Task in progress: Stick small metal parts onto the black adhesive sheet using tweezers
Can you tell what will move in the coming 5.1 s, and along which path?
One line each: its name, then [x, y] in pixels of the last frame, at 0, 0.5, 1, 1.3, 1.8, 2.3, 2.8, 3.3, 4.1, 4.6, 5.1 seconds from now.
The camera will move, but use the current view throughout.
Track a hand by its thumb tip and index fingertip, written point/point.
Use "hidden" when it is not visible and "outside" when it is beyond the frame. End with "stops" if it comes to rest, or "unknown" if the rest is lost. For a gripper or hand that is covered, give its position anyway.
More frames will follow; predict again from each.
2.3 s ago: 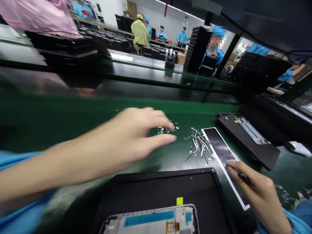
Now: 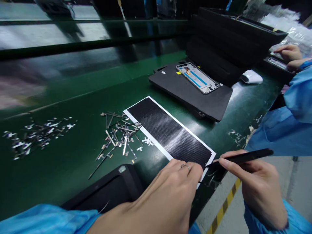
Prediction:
black tweezers: [241, 158] [241, 156] [241, 159] [237, 159] [251, 159] [241, 155] [235, 155] [235, 154] [244, 167] hidden hidden
right hand: [221, 159]/[220, 162] [226, 154]/[224, 158] [220, 160]/[219, 163] [217, 159]/[218, 164] [234, 156]/[231, 160] [220, 157]/[218, 157] [218, 157]/[216, 162] [215, 155]/[214, 158] [213, 165]/[214, 164] unknown

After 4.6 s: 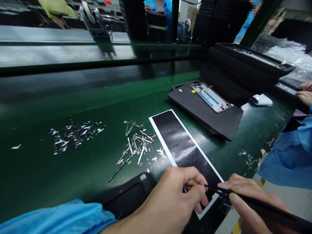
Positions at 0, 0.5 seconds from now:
left hand: [202, 187]/[207, 197] [208, 181]/[211, 190]

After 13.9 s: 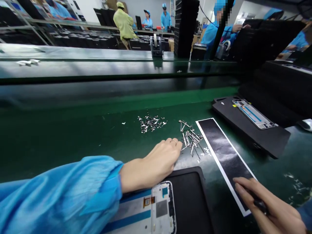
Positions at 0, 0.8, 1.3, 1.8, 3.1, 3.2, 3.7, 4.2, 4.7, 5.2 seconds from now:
black tweezers: [256, 201] [295, 212] outside [307, 222] [307, 218] [309, 218] outside outside outside outside
small thin metal part: hidden [242, 200] [249, 191] hidden [252, 196] [253, 196] [250, 194] [250, 192] [244, 182] hidden
left hand: [173, 153]/[175, 158] [241, 205]/[237, 213] [263, 211]/[257, 209] [258, 215]/[254, 225] [253, 201]/[255, 206] [251, 200]/[255, 206] [245, 198]/[256, 202] [245, 197]/[256, 200] [245, 186]/[247, 193] [228, 189]/[225, 204]
right hand: [237, 195]/[234, 184] [253, 198]/[243, 201] [270, 205]/[265, 204] [283, 214]/[279, 218] [277, 206]/[272, 208] [280, 206]/[276, 207] [283, 196]/[284, 199] [286, 199]/[287, 201] [276, 208]/[275, 208] outside/[272, 218]

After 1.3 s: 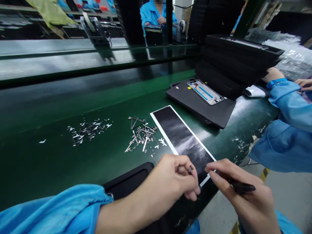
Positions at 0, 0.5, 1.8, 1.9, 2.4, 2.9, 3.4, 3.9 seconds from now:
black tweezers: [236, 184] [236, 178] [241, 172] [242, 171] [242, 164] [246, 166] [246, 175] [235, 204]
small thin metal part: [191, 170] hidden [203, 170] [203, 170] [202, 169] [202, 168] [189, 163] hidden
left hand: [199, 185]/[197, 184] [202, 188]/[199, 198] [203, 175]/[203, 180] [202, 174]/[203, 179] [199, 174]/[204, 175] [200, 173]/[203, 174] [189, 166]/[189, 173] [169, 177]/[167, 193]
right hand: [208, 176]/[203, 177] [221, 178]/[218, 183] [222, 171]/[220, 173] [224, 170]/[222, 172] [224, 161]/[225, 163] [226, 163]/[228, 164] [221, 173]/[221, 173] [228, 198]/[218, 183]

